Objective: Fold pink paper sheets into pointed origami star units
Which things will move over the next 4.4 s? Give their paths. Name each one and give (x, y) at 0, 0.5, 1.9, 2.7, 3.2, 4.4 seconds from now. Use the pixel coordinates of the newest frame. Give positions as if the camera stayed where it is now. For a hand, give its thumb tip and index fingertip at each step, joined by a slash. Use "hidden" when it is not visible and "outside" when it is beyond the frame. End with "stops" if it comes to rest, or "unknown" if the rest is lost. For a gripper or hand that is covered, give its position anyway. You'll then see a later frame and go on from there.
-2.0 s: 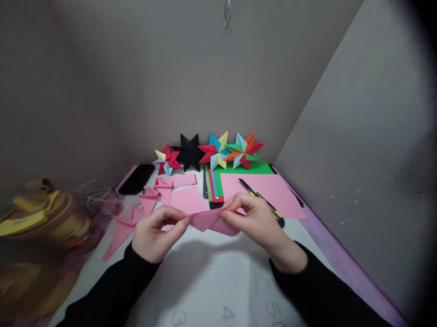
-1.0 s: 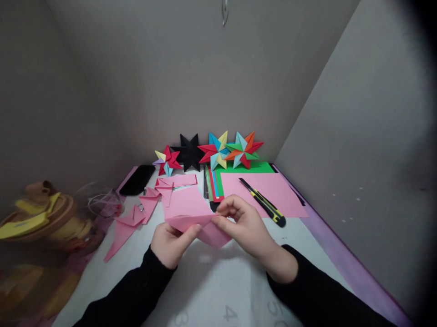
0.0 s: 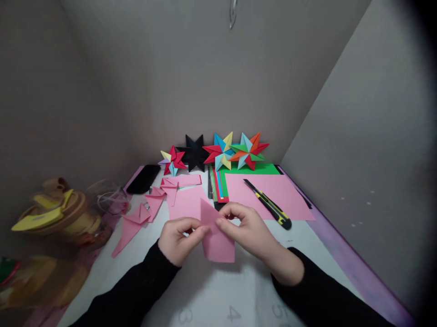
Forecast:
creased pink origami paper: (216, 233) (237, 208) (212, 237) (204, 201) (210, 201) (203, 201)
left hand: (208, 228)/(205, 237) (210, 231)/(210, 239) (195, 214)/(192, 219) (181, 206)/(178, 201) (193, 226)/(200, 223) (206, 222)/(200, 223)
right hand: (218, 221)/(222, 228) (240, 194)/(243, 204) (216, 229)/(223, 241) (229, 202)/(231, 191) (228, 205)/(231, 183) (225, 209)/(238, 188)

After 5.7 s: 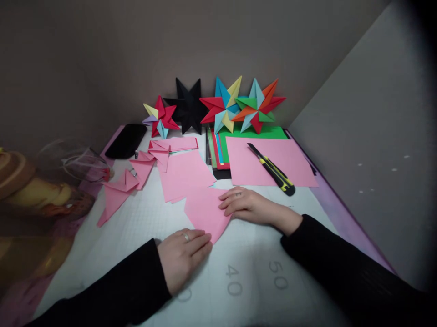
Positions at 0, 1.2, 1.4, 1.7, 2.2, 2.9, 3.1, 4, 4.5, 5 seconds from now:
left hand: (203, 251)/(218, 245) (207, 231)/(218, 225) (209, 233)/(217, 228) (212, 232)/(214, 233) (208, 232)/(216, 226) (214, 233)/(217, 228) (215, 231)/(218, 228) (214, 237)/(227, 233) (215, 241)/(221, 240) (220, 249)/(227, 247)
right hand: (228, 214)/(224, 218) (217, 197)/(220, 202) (216, 196)/(219, 201) (215, 196)/(218, 201) (215, 196)/(217, 201) (214, 195)/(215, 198) stops

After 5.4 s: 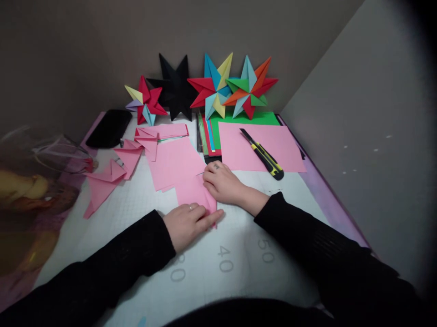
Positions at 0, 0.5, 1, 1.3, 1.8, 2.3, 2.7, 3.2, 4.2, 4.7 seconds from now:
left hand: (207, 225)/(220, 213) (210, 237)/(220, 219) (208, 243)/(220, 225) (208, 244)/(220, 229) (207, 246)/(220, 229) (207, 249)/(219, 229) (205, 255)/(219, 228) (206, 256)/(219, 227) (205, 256)/(219, 227) (203, 269)/(221, 240)
right hand: (205, 182)/(205, 183) (205, 182)/(205, 184) (204, 182)/(204, 183) (204, 182)/(204, 183) (204, 182)/(204, 183) (205, 180)/(203, 179) (226, 218)/(217, 217) (223, 210)/(213, 208) (223, 200)/(209, 194) (223, 204)/(210, 201)

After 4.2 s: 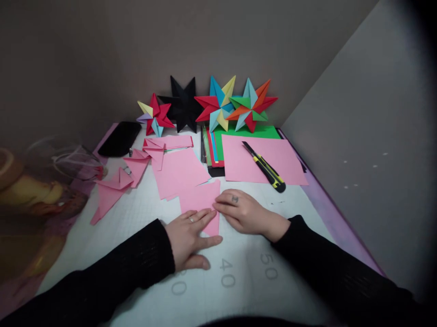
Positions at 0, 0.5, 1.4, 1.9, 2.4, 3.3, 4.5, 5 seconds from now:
left hand: (207, 269)/(222, 239) (205, 282)/(223, 252) (202, 278)/(218, 253) (173, 215)/(183, 210) (183, 220)/(191, 220) (202, 209)/(194, 212) (204, 205)/(195, 207) (204, 204)/(195, 207)
right hand: (226, 210)/(212, 204) (225, 215)/(213, 211) (231, 233)/(218, 233) (227, 228)/(214, 220) (227, 232)/(213, 225) (234, 250)/(221, 246) (232, 249)/(217, 248) (234, 235)/(215, 237)

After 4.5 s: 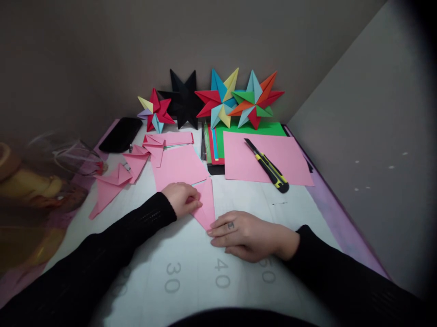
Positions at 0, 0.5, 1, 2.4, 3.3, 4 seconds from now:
right hand: (228, 250)/(213, 248) (232, 235)/(211, 237) (237, 240)/(221, 251) (235, 240)/(218, 245) (237, 247)/(217, 251) (227, 254)/(221, 257)

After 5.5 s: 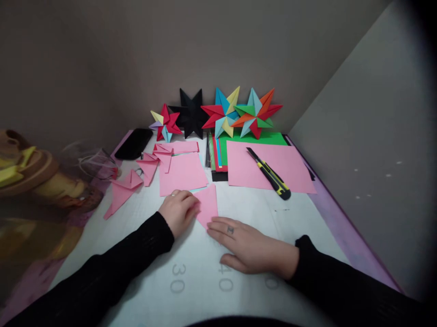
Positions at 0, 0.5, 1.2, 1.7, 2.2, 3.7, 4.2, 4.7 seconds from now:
left hand: (198, 207)/(199, 203) (197, 200)/(193, 203) (197, 247)/(196, 213) (194, 243)/(200, 213) (190, 234)/(191, 205) (213, 251)/(217, 213) (212, 256)/(220, 220) (211, 264)/(223, 230)
right hand: (224, 260)/(208, 233) (220, 263)/(206, 223) (221, 274)/(205, 224) (218, 272)/(204, 227) (232, 280)/(216, 249) (234, 243)/(225, 242) (232, 259)/(223, 251) (228, 243)/(217, 230)

